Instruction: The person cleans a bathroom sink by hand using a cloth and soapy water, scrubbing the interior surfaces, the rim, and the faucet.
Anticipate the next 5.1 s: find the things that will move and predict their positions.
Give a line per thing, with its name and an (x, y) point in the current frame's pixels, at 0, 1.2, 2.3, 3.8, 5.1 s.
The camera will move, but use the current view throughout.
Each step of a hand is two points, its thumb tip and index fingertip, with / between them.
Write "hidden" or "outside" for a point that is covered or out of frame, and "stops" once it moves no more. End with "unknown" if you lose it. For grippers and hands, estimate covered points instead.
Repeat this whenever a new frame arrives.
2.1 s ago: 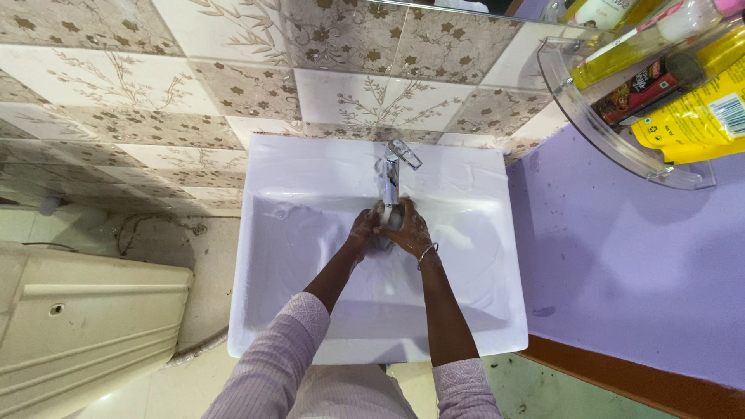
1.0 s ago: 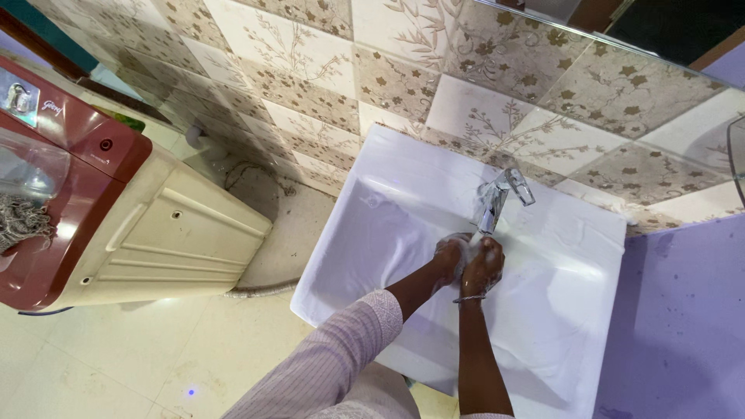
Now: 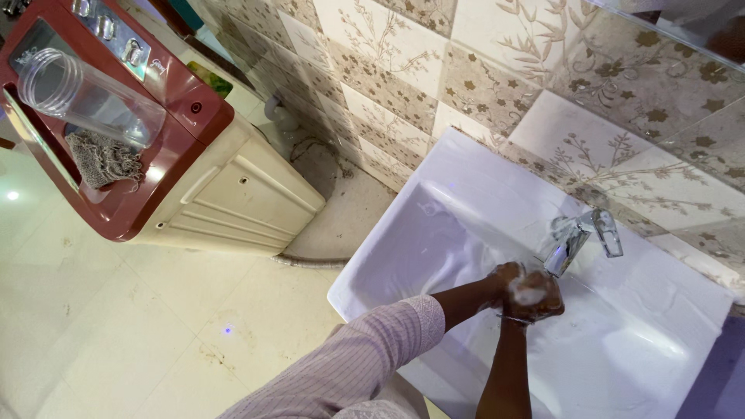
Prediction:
grey cleaning cloth: (526, 286) (528, 276) (514, 286) (517, 294) (511, 299)
left hand: (536, 275)/(535, 280) (536, 274)/(551, 298) (491, 291)/(495, 278) (514, 265)/(522, 270) (524, 280)/(530, 278)
right hand: (525, 267)/(535, 271) (507, 279)/(518, 264) (534, 280)/(544, 270) (539, 326)/(535, 296) (525, 302)/(536, 288)

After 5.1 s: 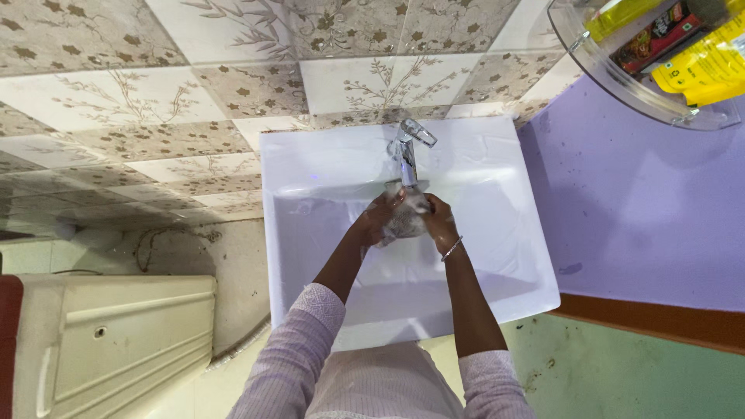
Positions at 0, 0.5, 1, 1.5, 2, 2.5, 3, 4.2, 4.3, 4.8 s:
grey cleaning cloth: (406, 216) (386, 217) (398, 218) (399, 218) (395, 221) (400, 217) (421, 209) (417, 212) (421, 201) (393, 206)
left hand: (401, 197)/(405, 192) (378, 212)/(370, 189) (384, 204)/(390, 186) (406, 138)/(423, 126) (417, 137)/(409, 113) (389, 195)/(389, 191) (384, 202)/(389, 195) (419, 218)/(419, 183) (422, 211)/(419, 178) (384, 231)/(361, 194)
right hand: (416, 211)/(415, 195) (417, 200)/(408, 196) (423, 206)/(412, 203) (409, 213)/(397, 203) (409, 197)/(397, 200) (413, 208)/(407, 186) (438, 190)/(440, 173) (406, 235)/(412, 203) (395, 231)/(404, 202) (415, 214)/(410, 186)

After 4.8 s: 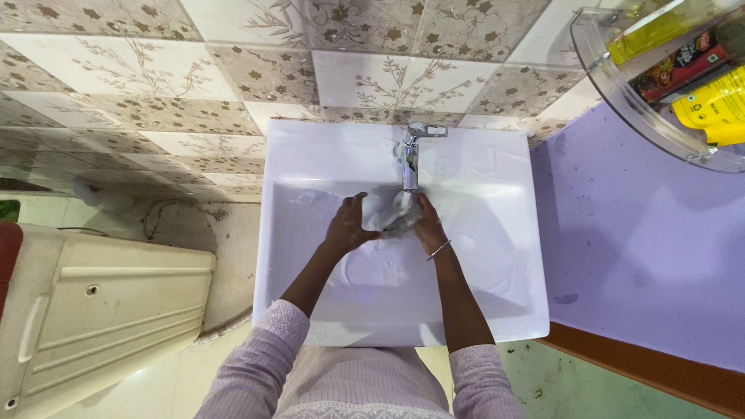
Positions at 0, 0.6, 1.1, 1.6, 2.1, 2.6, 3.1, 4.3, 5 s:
grey cleaning cloth: (391, 211) (397, 221) (405, 227) (414, 234) (422, 215) (406, 216) (400, 213) (408, 218) (411, 206)
left hand: (378, 235)/(361, 195) (408, 242)/(402, 201) (410, 219)/(419, 232) (422, 255)/(426, 259) (424, 242)/(413, 234) (412, 236)/(392, 211) (408, 217)/(410, 207) (409, 199)/(412, 200) (408, 220)/(407, 212)
right hand: (412, 222)/(411, 194) (416, 220)/(408, 206) (423, 214)/(412, 199) (412, 213)/(424, 211) (420, 205)/(423, 207) (405, 195)/(421, 200) (415, 188)/(415, 183) (426, 194)/(428, 190) (393, 196)/(409, 189)

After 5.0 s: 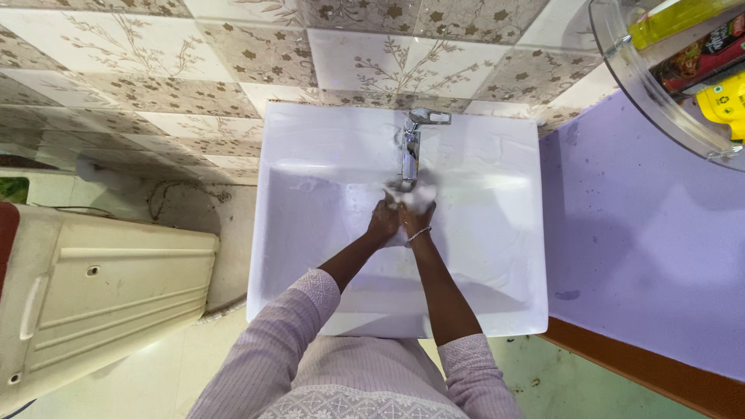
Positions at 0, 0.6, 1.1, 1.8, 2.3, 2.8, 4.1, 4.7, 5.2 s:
grey cleaning cloth: (407, 199) (398, 206) (349, 180) (309, 157) (316, 161) (334, 175) (341, 179) (350, 187) (350, 197)
left hand: (405, 213)/(404, 204) (401, 215)/(390, 182) (323, 159)/(341, 173) (278, 132)/(299, 145) (285, 136)/(307, 152) (309, 148)/(326, 163) (318, 154)/(334, 167) (331, 159)/(347, 173) (331, 169)/(345, 183)
right hand: (388, 190)/(405, 182) (401, 184)/(400, 181) (406, 193)/(401, 194) (366, 196)/(362, 202) (381, 187)/(374, 189) (398, 194)/(395, 197) (400, 190)/(395, 193) (382, 276)/(389, 285) (392, 183)/(389, 188)

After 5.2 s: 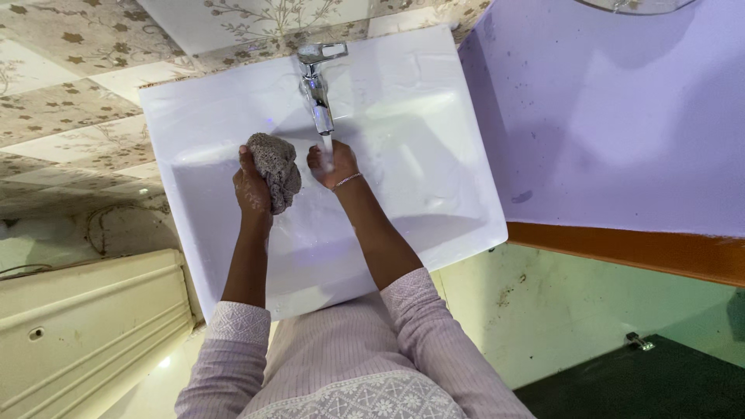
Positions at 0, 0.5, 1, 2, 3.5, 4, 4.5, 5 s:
grey cleaning cloth: (276, 170) (281, 170) (279, 180) (304, 168) (325, 159) stops
left hand: (240, 148)/(267, 157) (248, 147)/(275, 158) (244, 158)/(267, 159) (284, 153)/(307, 148) (322, 148)/(340, 153) (329, 161)/(325, 154) (337, 165)/(329, 160) (314, 158)/(317, 146)
right hand: (321, 140)/(320, 146) (392, 219)/(405, 221) (317, 139)/(314, 144) (314, 137)/(305, 136) (327, 141)/(331, 138) (342, 138)/(340, 146) (350, 131)/(340, 140) (342, 148)/(339, 128)

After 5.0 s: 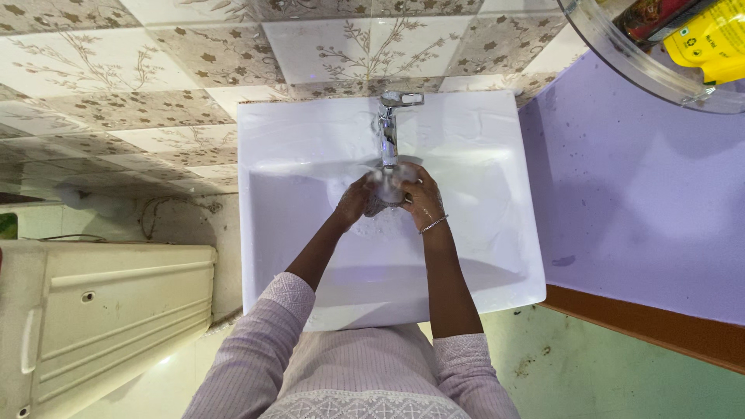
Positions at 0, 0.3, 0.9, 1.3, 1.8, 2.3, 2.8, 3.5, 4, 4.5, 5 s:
grey cleaning cloth: (387, 189) (387, 191) (383, 196) (389, 200) (396, 200) (386, 173) (377, 185) (380, 192) (384, 193) (403, 185) (410, 196)
left hand: (371, 187)/(375, 176) (365, 180)/(378, 176) (350, 165)/(380, 173) (380, 203)/(385, 174) (353, 155)/(361, 148) (370, 158)/(357, 142) (349, 175)/(342, 162) (353, 181)/(348, 170) (383, 221)/(374, 172) (384, 195)/(384, 173) (412, 214)/(392, 158)
right hand: (401, 184)/(403, 165) (404, 188)/(404, 163) (402, 191)/(408, 164) (400, 191)/(408, 180) (431, 190)/(428, 170) (389, 193)/(395, 176) (393, 188)/(395, 175) (399, 186)/(394, 167) (395, 197)/(388, 177) (433, 205)/(443, 179) (397, 202)/(409, 164)

